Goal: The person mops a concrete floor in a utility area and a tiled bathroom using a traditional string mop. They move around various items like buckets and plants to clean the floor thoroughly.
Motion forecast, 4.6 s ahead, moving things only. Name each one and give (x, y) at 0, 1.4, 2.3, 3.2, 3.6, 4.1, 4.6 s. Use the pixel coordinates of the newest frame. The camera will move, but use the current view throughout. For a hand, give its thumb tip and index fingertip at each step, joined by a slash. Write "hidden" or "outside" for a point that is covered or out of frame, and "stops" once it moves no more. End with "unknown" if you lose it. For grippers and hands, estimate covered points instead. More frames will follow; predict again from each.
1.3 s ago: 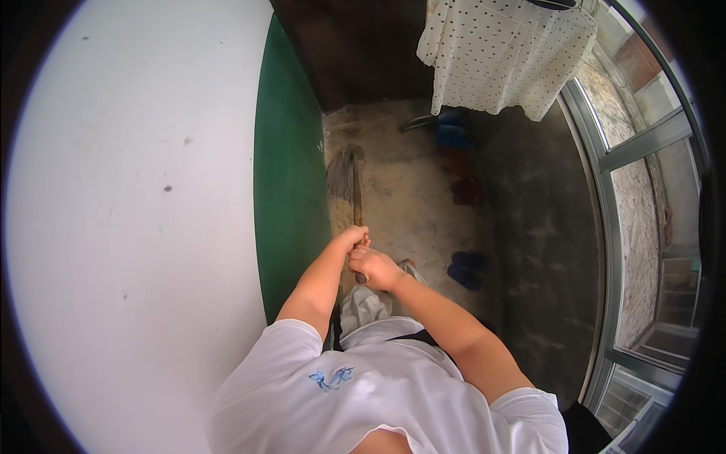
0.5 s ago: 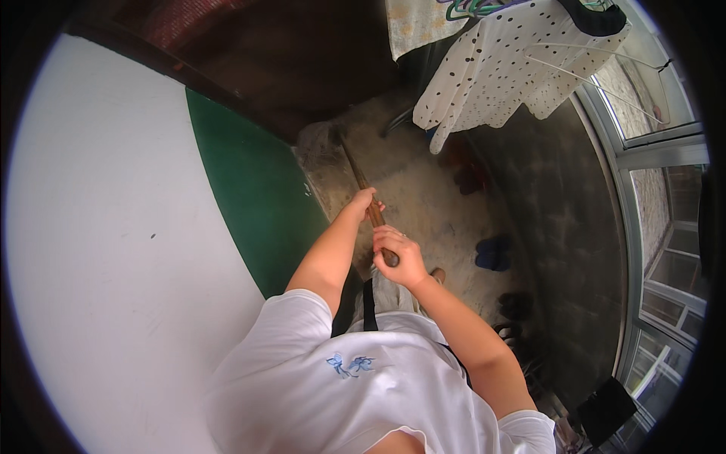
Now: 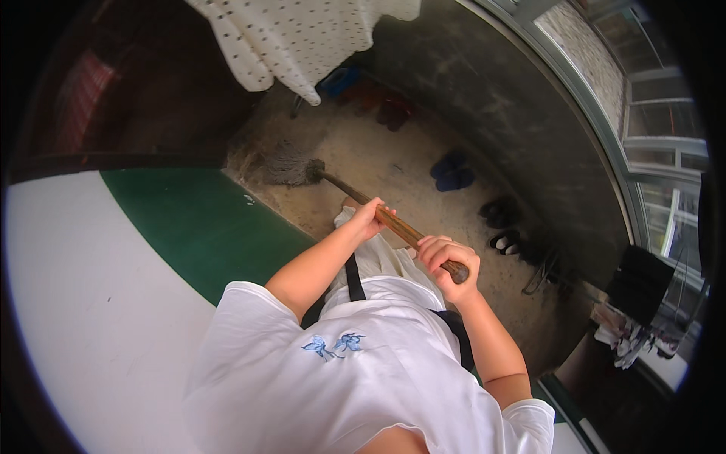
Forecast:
gray string mop with wooden handle: (356, 196) (495, 200) (528, 333) (522, 356) (547, 358) (565, 359) (583, 353)
left hand: (381, 201)/(382, 206) (486, 211)/(482, 217) (502, 316)/(499, 318) (513, 358)/(512, 358) (534, 355)/(534, 355) (553, 357)/(555, 357) (572, 354)/(573, 352)
right hand: (434, 270)/(435, 270) (512, 325)/(513, 331) (534, 361)/(532, 371) (524, 383)/(521, 377) (542, 361)/(540, 361) (559, 365)/(558, 363) (577, 362)/(575, 361)

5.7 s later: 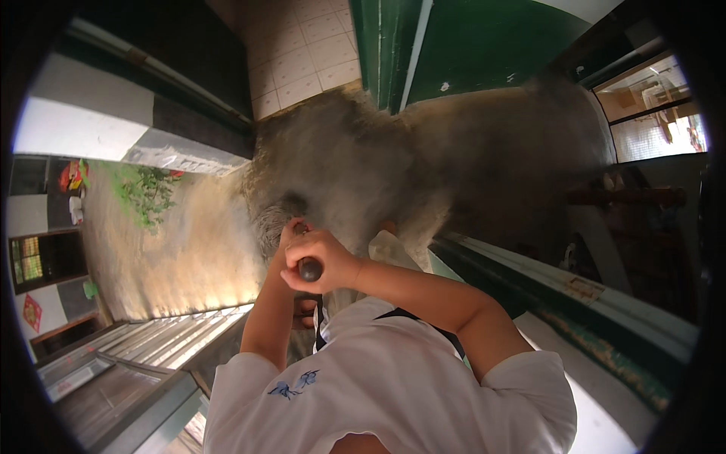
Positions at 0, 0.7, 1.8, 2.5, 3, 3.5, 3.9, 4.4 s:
gray string mop with wooden handle: (298, 224) (414, 136) (263, 53) (327, 24) (317, 15) (306, 8) (306, 11) (310, 17)
left hand: (301, 229)/(305, 231) (428, 153)/(421, 156) (294, 67)/(294, 70) (323, 12)/(320, 13) (319, 9)/(318, 11) (322, 1)/(320, 4) (302, 6)/(298, 8) (300, 14)/(298, 17)
right hand: (288, 275)/(302, 271) (276, 189)/(294, 181) (232, 58)/(236, 58) outside outside outside outside outside

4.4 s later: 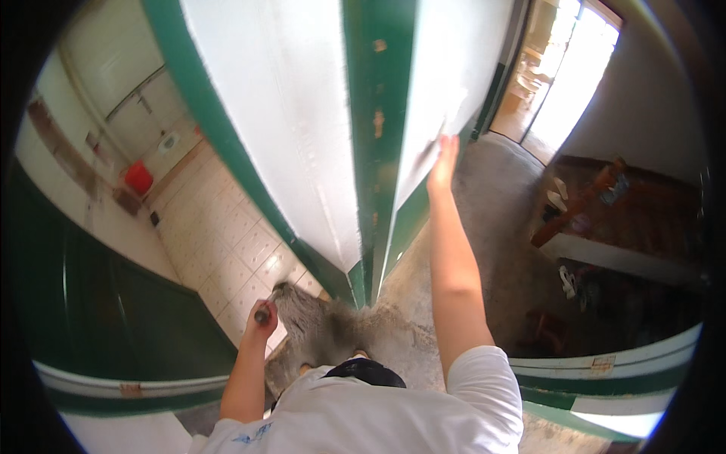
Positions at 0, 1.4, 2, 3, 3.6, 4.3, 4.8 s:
gray string mop with wooden handle: (272, 300) (212, 252) (179, 193) (156, 150) (146, 134) (133, 120) (135, 124)
left hand: (262, 300)/(262, 304) (233, 255)/(235, 259) (194, 196)/(194, 198) (164, 151)/(164, 152) (157, 138)/(156, 139) (151, 122)/(151, 123) (147, 127)/(146, 128)
right hand: (448, 140)/(453, 137) (223, 272)/(226, 270) (180, 202)/(181, 199) (155, 153)/(156, 152) (140, 128)/(141, 127) (122, 86)/(123, 87) (134, 109)/(135, 109)

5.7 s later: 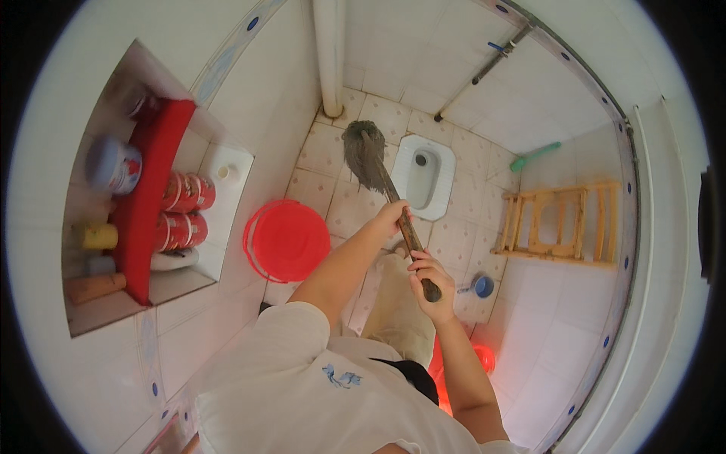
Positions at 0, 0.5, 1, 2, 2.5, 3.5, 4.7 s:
gray string mop with wooden handle: (394, 199) (430, 106) (473, 101) (417, 67) (512, 127) (535, 156) (395, 106)
left hand: (408, 202)/(405, 207) (426, 119)/(426, 124) (470, 133)/(471, 136) (416, 96)/(416, 100) (500, 155)/(499, 159) (525, 188)/(522, 192) (405, 136)/(405, 140)
right hand: (413, 275)/(418, 278) (478, 141)/(483, 141) (563, 108)/(568, 112) (490, 90)/(495, 92) (566, 166)/(573, 168) (584, 191)/(585, 192) (507, 90)/(509, 95)

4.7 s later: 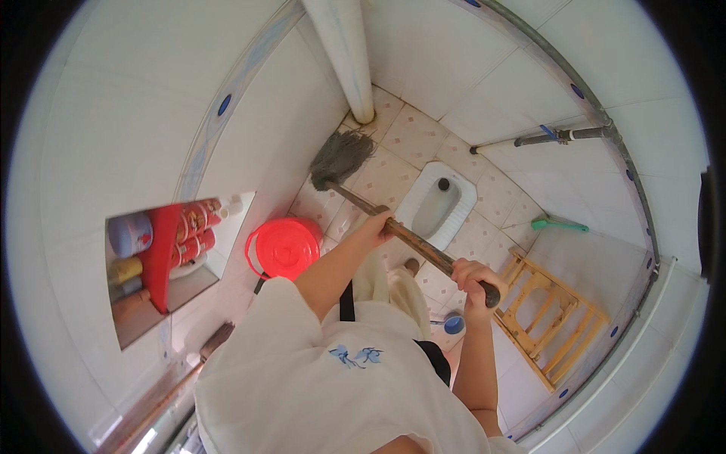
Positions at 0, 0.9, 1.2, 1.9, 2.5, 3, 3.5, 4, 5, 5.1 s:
gray string mop with wooden handle: (373, 212) (376, 334) (380, 342) (515, 255) (547, 316) (502, 355) (452, 391) (503, 423) (503, 419) (505, 416)
folding wooden commode chair: (544, 314) (544, 314) (544, 314) (544, 314) (544, 314) (544, 314) (544, 314) (551, 325) (515, 295) (516, 295)
left hand: (395, 215)/(394, 218) (385, 309)/(387, 311) (395, 309)/(397, 311) (490, 239)/(486, 242) (519, 305)/(517, 305) (477, 339)/(475, 337) (432, 368)/(429, 367) (554, 360)/(564, 360) (511, 303)/(513, 301) (512, 303)/(513, 301)
right hand: (470, 281)/(469, 287) (441, 334)/(441, 338) (486, 354)/(486, 361) (538, 351)/(543, 354) (538, 392)/(537, 398) (465, 410)/(462, 414) (424, 453)/outside (503, 429)/(498, 431) (510, 431)/(505, 432) (513, 429)/(508, 430)

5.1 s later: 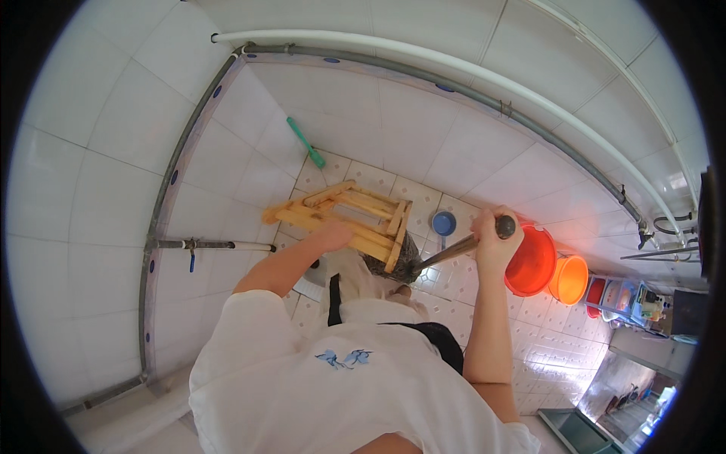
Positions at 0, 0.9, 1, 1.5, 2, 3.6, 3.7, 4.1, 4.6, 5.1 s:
gray string mop with wooden handle: (445, 254) (370, 191) (367, 188) (361, 187) (356, 192) (439, 245) (445, 251) (504, 310) (498, 250) (467, 245)
folding wooden commode chair: (351, 218) (293, 178) (283, 180) (276, 182) (261, 183) stops
left hand: (345, 237)/(345, 234) (271, 160)/(265, 162) (258, 157)/(253, 159) (242, 153)/(236, 155) (234, 145)/(227, 141) (434, 258)/(431, 261) (440, 267)/(436, 270) (486, 320)/(481, 325) (446, 270)/(438, 274) (442, 252)/(438, 250)
right hand: (485, 211)/(485, 223) (404, 140)/(405, 150) (401, 138)/(401, 148) (398, 142)/(398, 152) (384, 175)/(385, 181) (460, 302)/(468, 307) (473, 315)/(480, 321) (525, 347)/(531, 354) (471, 228)/(481, 224) (442, 215)/(447, 213)

